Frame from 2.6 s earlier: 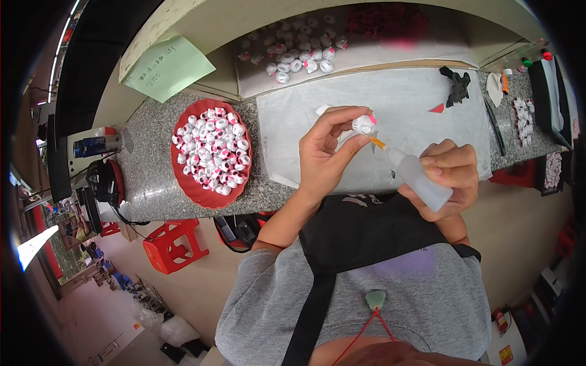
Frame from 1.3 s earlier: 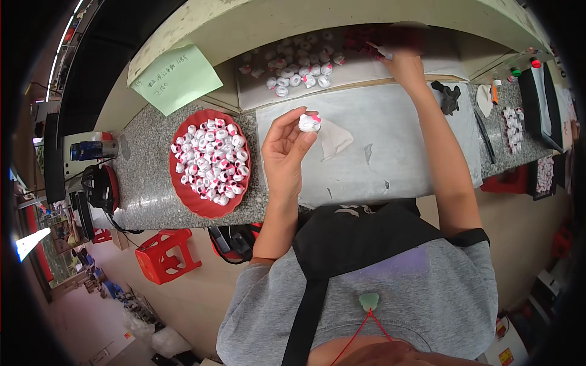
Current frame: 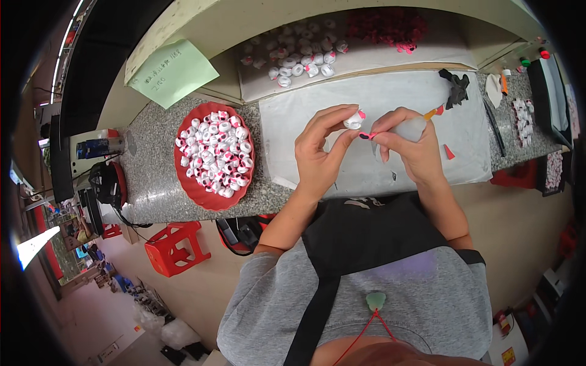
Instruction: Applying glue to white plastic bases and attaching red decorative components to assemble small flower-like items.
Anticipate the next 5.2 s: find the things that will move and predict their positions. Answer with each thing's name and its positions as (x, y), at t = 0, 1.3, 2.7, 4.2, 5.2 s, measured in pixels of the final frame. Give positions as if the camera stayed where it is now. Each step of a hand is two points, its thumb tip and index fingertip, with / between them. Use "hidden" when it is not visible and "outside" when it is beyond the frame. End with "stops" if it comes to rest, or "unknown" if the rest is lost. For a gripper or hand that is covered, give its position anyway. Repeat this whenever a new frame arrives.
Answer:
translucent glue bottle with orange nozzle: (411, 129) (402, 136) (397, 136) (392, 117) (428, 177)
white plastic base with pink bow: (354, 120) (369, 137) (366, 132) hidden hidden
white plastic base with pink bow: (327, 70) (327, 70) (327, 70) hidden (356, 122)
left hand: (354, 133)/(349, 109) (361, 148)/(362, 129) (360, 143)/(359, 121) (318, 83)/(326, 73) (359, 136)/(346, 105)
right hand: (379, 138)/(382, 131) (372, 149)/(372, 129) (372, 142)/(369, 125) (376, 121)/(376, 105) (402, 189)/(442, 169)

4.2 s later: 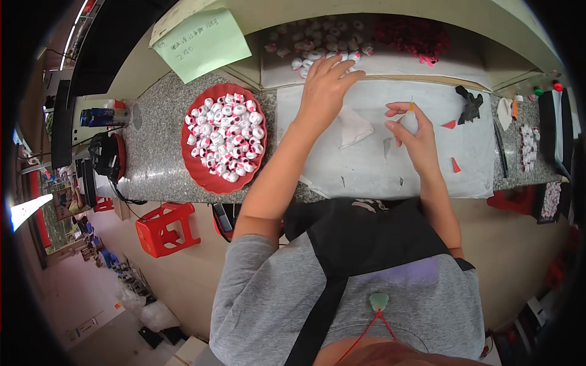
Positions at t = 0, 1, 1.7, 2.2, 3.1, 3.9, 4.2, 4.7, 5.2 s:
translucent glue bottle with orange nozzle: (407, 124) (442, 181) (437, 184) (435, 184) (435, 184) (439, 79) (431, 62) (438, 126) (427, 138)
white plastic base with pink bow: hidden (379, 121) (381, 122) (383, 125) (388, 130) (323, 97) (334, 103) (359, 110) (382, 124)
small pink-red decorative piece: hidden hidden hidden hidden hidden hidden hidden (403, 110) (385, 134)
left hand: (340, 81)/(350, 71) (379, 135)/(371, 103) (380, 136)/(372, 105) (382, 139)/(375, 108) (388, 146)/(386, 117) (326, 110)/(312, 85) (337, 117)/(326, 91) (361, 125)/(352, 96) (377, 135)/(382, 116)
right hand: (392, 125)/(394, 110) (416, 190)/(456, 175) (415, 190)/(450, 179) (414, 189)/(450, 179) (413, 189)/(448, 178) (428, 80)/(433, 71) (429, 64)/(433, 54) (413, 116)/(414, 111) (397, 139)/(400, 133)

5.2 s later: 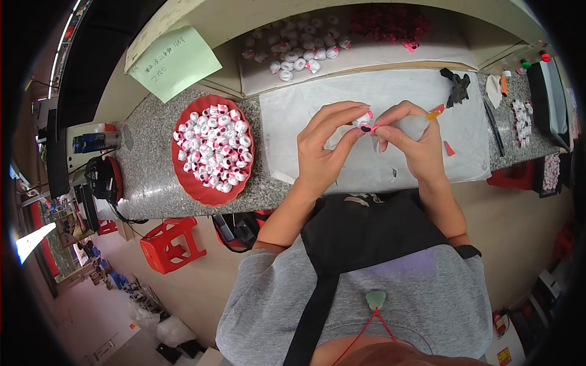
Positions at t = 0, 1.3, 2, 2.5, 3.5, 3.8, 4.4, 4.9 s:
translucent glue bottle with orange nozzle: (413, 126) (405, 135) (406, 135) (409, 144) (420, 127) (436, 123) (426, 168) (421, 171)
white plastic base with pink bow: (363, 118) (368, 132) (369, 130) (372, 144) hidden hidden hidden hidden
small pink-red decorative piece: (368, 128) (365, 139) (367, 138) (372, 151) hidden hidden hidden hidden
white plastic base with pink bow: (345, 42) (345, 42) (345, 42) (345, 42) (353, 73) (355, 85) (354, 118) (357, 120)
left hand: (360, 130)/(362, 110) (361, 143)/(361, 123) (364, 144)/(363, 121) (370, 157)/(368, 134) (345, 46)/(347, 39) (365, 93)/(362, 77) (356, 133)/(345, 102) (359, 135)/(348, 102)
right hand: (381, 131)/(384, 125) (372, 144)/(374, 124) (378, 140)/(373, 121) (379, 151)/(379, 132) (415, 136)/(411, 112) (435, 134)/(431, 102) (401, 183)/(438, 159) (400, 182)/(433, 164)

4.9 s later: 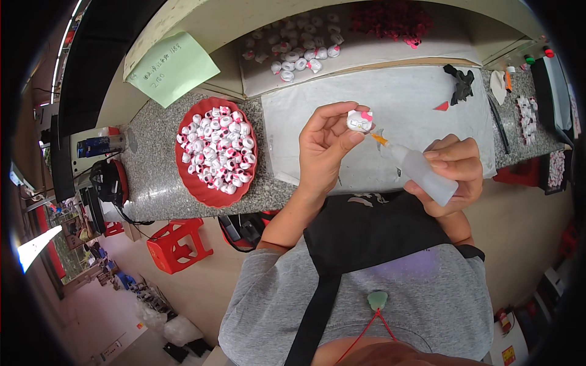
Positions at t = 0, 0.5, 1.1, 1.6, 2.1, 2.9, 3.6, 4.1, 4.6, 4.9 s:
translucent glue bottle with orange nozzle: (425, 174) (427, 172) (422, 175) (431, 155) (416, 43) (437, 113) (416, 127) (408, 137) stops
white plastic base with pink bow: (360, 121) (362, 123) (366, 126) (353, 121) (323, 111) (358, 111) (373, 121) (380, 138) (378, 132) (378, 132)
small pink-red decorative piece: hidden hidden hidden hidden hidden (398, 114) (373, 129) (377, 145) (375, 139) (377, 139)
left hand: (362, 136)/(351, 103) (364, 138)/(352, 105) (371, 142)/(363, 112) (355, 136)/(347, 109) (324, 126)/(308, 101) (359, 127)/(350, 99) (374, 136)/(370, 110) (371, 149)/(373, 129) (371, 145)/(372, 121) (373, 146)/(372, 122)
right hand: (403, 185)/(437, 167) (404, 185)/(439, 166) (401, 184)/(434, 166) (409, 162)/(442, 142) (412, 49)/(421, 45) (409, 113)/(412, 111) (387, 131)/(393, 124) (379, 150)/(376, 124) (384, 144)/(379, 121) (385, 144)/(381, 121)

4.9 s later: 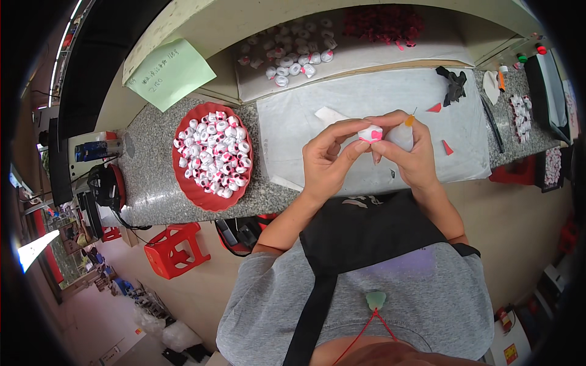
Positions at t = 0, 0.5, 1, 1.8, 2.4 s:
translucent glue bottle with orange nozzle: (400, 136) (393, 140) (391, 122) (440, 127) (418, 173)
white plastic base with pink bow: (309, 70) (309, 70) (309, 70) (341, 110) (350, 124)
left hand: (365, 147)/(364, 124) (360, 149)/(360, 132) (259, 122)/(246, 111) (344, 122)/(338, 101) (353, 141)/(342, 108)
right hand: (376, 145)/(372, 123) (369, 152)/(364, 129) (374, 127)/(370, 100) (437, 137)/(448, 116) (393, 186)/(429, 165)

